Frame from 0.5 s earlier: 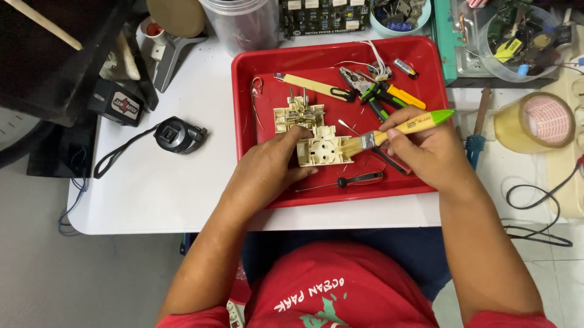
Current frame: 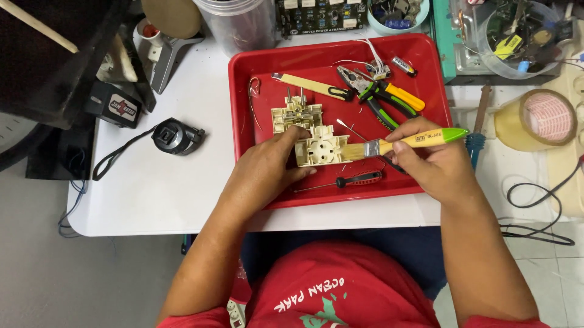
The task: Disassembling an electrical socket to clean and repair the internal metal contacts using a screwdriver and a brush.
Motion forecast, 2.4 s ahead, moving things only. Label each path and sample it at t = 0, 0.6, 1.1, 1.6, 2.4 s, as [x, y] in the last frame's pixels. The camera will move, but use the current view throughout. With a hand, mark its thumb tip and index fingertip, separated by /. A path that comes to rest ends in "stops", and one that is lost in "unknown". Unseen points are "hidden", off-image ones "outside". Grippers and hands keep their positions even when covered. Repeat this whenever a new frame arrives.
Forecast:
yellow paintbrush with green tip: [404, 143] [396, 142] [390, 137] [393, 145] [389, 142]
right hand: [395, 144]/[390, 141] [385, 141]/[381, 138] [375, 136]/[371, 135] [378, 139]/[372, 150] [376, 137]/[376, 145]

